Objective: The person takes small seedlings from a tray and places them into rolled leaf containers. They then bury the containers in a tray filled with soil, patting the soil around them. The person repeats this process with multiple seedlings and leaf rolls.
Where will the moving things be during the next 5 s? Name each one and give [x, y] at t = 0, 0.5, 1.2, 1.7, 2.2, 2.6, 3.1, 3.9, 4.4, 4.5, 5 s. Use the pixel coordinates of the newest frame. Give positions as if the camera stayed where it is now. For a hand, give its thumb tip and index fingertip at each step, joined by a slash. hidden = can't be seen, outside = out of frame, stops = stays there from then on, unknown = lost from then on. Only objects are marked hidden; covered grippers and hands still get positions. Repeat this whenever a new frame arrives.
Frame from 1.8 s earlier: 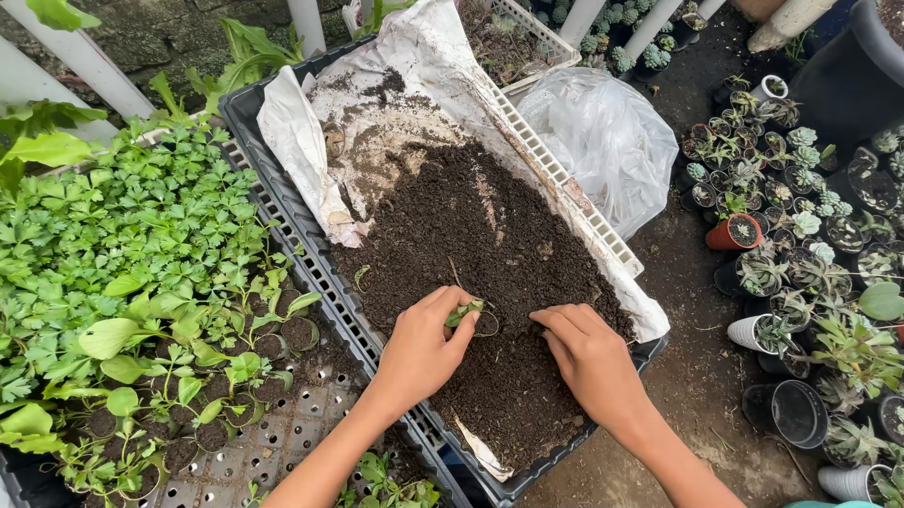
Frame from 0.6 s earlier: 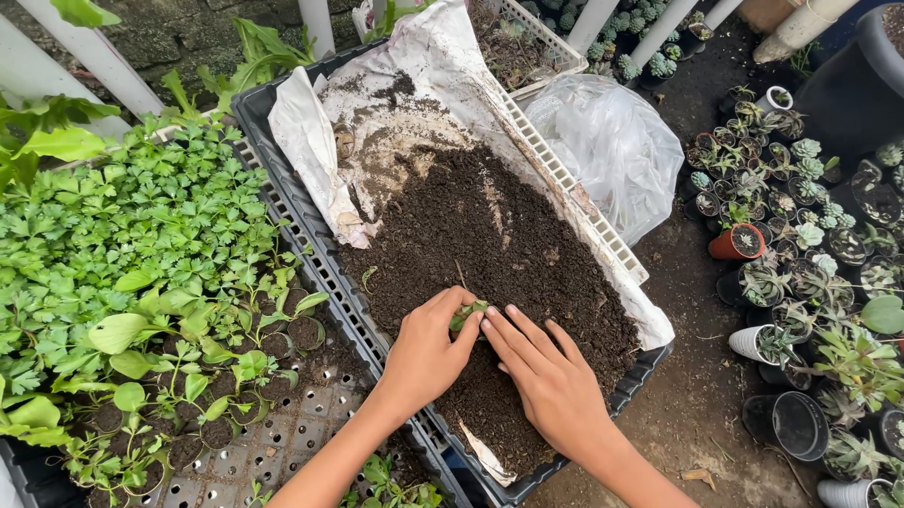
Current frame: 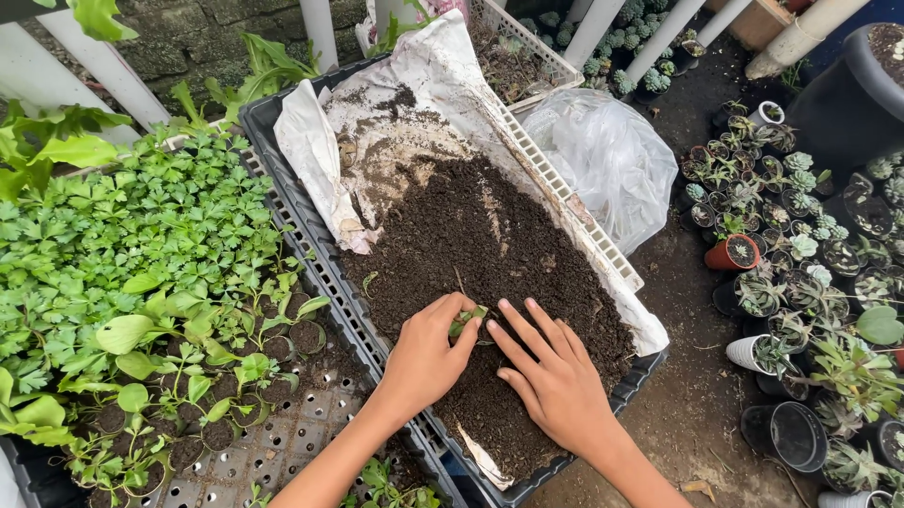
rolled leaf pot with soil and small seedling: [476, 326] [473, 327] [479, 328] [483, 328] [481, 329] [477, 327] [469, 328] [479, 331] [433, 354] [413, 362] [297, 444]
left hand: [475, 318]/[475, 320] [475, 317]/[476, 323] [475, 318]/[476, 324] [483, 326]/[480, 319] [476, 322]/[484, 314] [469, 318]/[479, 308] [470, 318]/[477, 307] [470, 318]/[477, 307] [386, 350]/[389, 323] [335, 371]/[349, 359] [254, 451]/[295, 426]
right hand: [499, 373]/[490, 324] [492, 358]/[482, 321] [499, 364]/[496, 318] [507, 344]/[503, 323] [504, 338]/[492, 318] [501, 353]/[494, 318] [488, 360]/[479, 324] [485, 352]/[485, 323] [440, 379]/[438, 341] [413, 391]/[412, 354] [287, 487]/[288, 441]

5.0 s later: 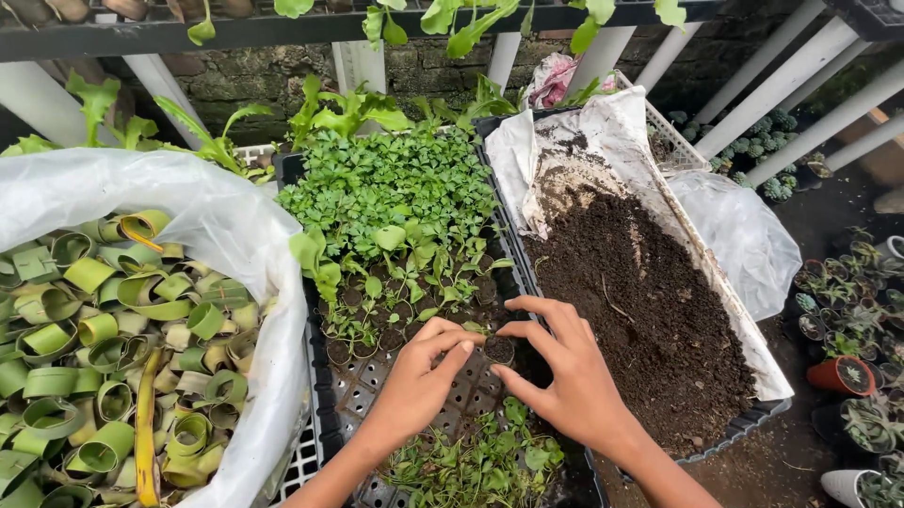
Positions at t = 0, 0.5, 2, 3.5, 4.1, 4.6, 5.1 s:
rolled leaf pot with soil and small seedling: [497, 347] [489, 333] [488, 305] [470, 312] stops
left hand: [469, 340]/[488, 339] [478, 325]/[484, 326] [481, 301]/[483, 299] [462, 357]/[457, 328] [372, 354]/[402, 327] [192, 473]/[235, 391] [151, 457]/[158, 441]
right hand: [497, 368]/[501, 337] [483, 351]/[488, 322] [490, 325]/[502, 308] [482, 327]/[499, 311] [441, 327]/[455, 300] [258, 397]/[243, 371] [211, 392]/[213, 386]

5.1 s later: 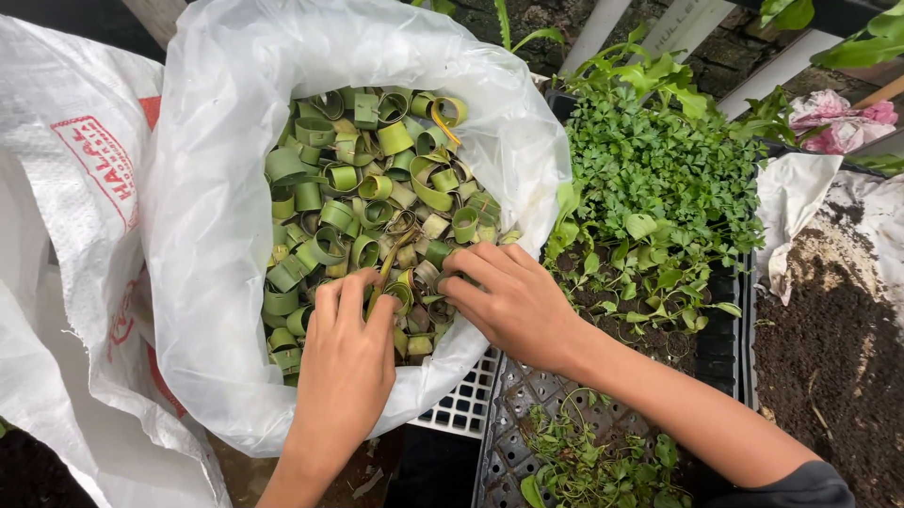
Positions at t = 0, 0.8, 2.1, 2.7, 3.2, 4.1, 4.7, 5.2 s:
green rolled leaf ring: hidden hidden [426, 286] [466, 325] [621, 382] [773, 461] [790, 465] [795, 449]
left hand: [379, 322]/[388, 312] [317, 289]/[332, 222] [405, 309]/[416, 289] [460, 334]/[465, 303] [623, 383]/[646, 375] [729, 445]/[776, 466] [788, 456]/[783, 453] [785, 441]/[783, 441]
right hand: [448, 294]/[451, 291] [378, 266]/[381, 226] [431, 316]/[430, 295] [488, 379]/[472, 347] [657, 415]/[628, 405] [831, 500]/[817, 488] [848, 500]/[832, 497] [845, 472]/[837, 473]

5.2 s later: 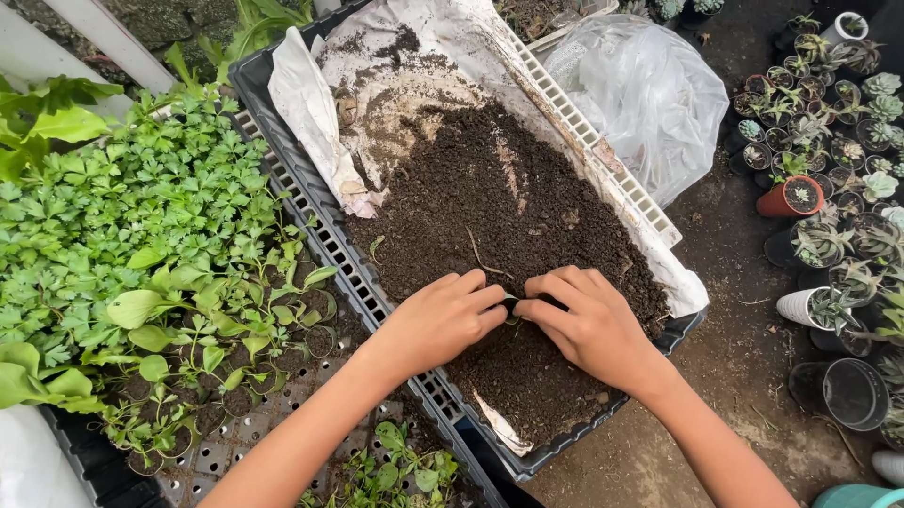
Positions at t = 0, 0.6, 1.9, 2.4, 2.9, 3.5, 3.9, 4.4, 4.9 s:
left hand: [488, 318]/[488, 318] [493, 319]/[489, 320] [470, 327]/[480, 311] [368, 399]/[370, 397] [305, 488]/[318, 462] outside/[298, 495] [319, 505]/[308, 487] [306, 497]/[307, 485] [312, 506]/[316, 494]
right hand: [529, 312]/[529, 315] [525, 311]/[523, 318] [516, 314]/[510, 308] [398, 415]/[390, 396] outside outside outside/[311, 495] outside outside/[343, 504]

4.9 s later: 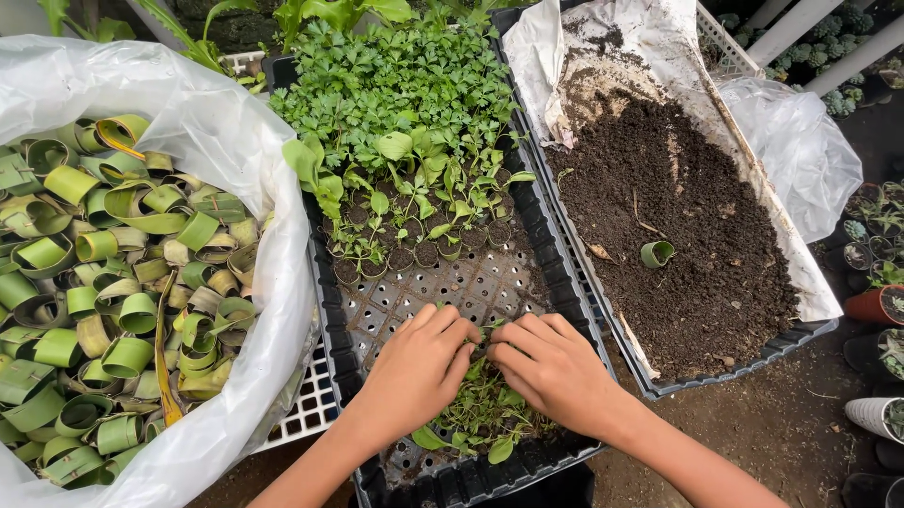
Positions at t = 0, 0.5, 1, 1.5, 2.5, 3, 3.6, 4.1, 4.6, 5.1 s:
thin-stemmed seedling with small leaves: hidden hidden hidden [490, 324] [492, 313] [508, 316] [501, 319] [498, 319] hidden hidden
seedling with a round green leaf: hidden hidden hidden hidden hidden [557, 369] [557, 369] [557, 369] [558, 312] [525, 308]
left hand: [472, 347]/[471, 344] [499, 366]/[482, 351] [485, 344]/[484, 349] [469, 324]/[468, 334] [471, 316]/[481, 326] [496, 351]/[492, 356] [486, 344]/[479, 361] [489, 372]/[479, 345] [544, 335]/[542, 342] [522, 316]/[529, 316]
right hand: [499, 361]/[497, 355] [505, 358]/[502, 348] [488, 371]/[485, 336] [511, 348]/[506, 345] [502, 376]/[501, 313] [519, 314]/[505, 309] [530, 310]/[512, 293] [538, 322]/[515, 306] [548, 324]/[542, 263] [519, 326]/[524, 331]

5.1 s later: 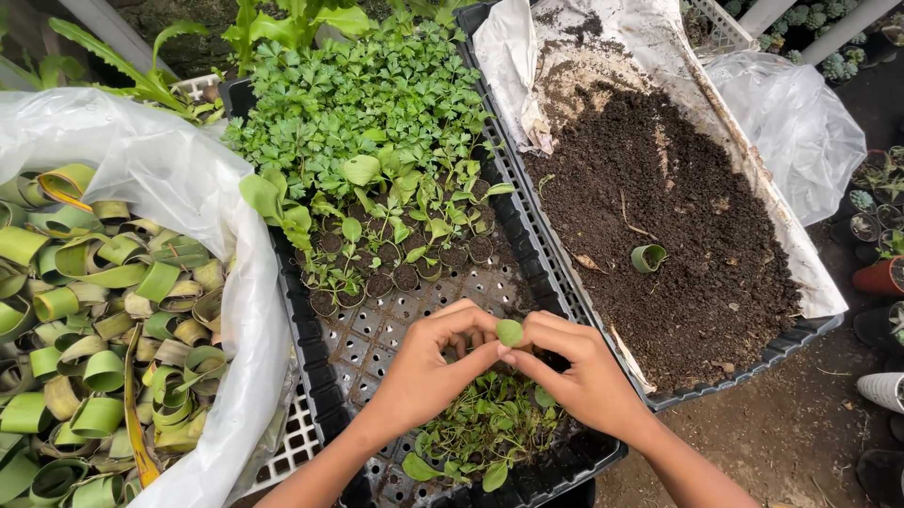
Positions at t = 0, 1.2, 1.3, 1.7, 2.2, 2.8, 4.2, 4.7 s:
seedling with a round green leaf: [508, 334] [416, 398] [416, 401] [430, 407] [511, 377] [659, 291] [646, 253] [639, 252]
left hand: [505, 345]/[512, 345] [446, 393]/[447, 398] [445, 396]/[448, 403] [459, 406]/[462, 409] [504, 365]/[532, 361] [654, 282]/[669, 287] [643, 251]/[650, 248] [635, 249]/[650, 245]
right hand: [502, 356]/[508, 360] [540, 395]/[540, 391] [521, 408]/[520, 389] [470, 417]/[471, 409] [524, 368]/[519, 370] [682, 273]/[685, 237] [675, 268]/[666, 241] [674, 267]/[668, 241]

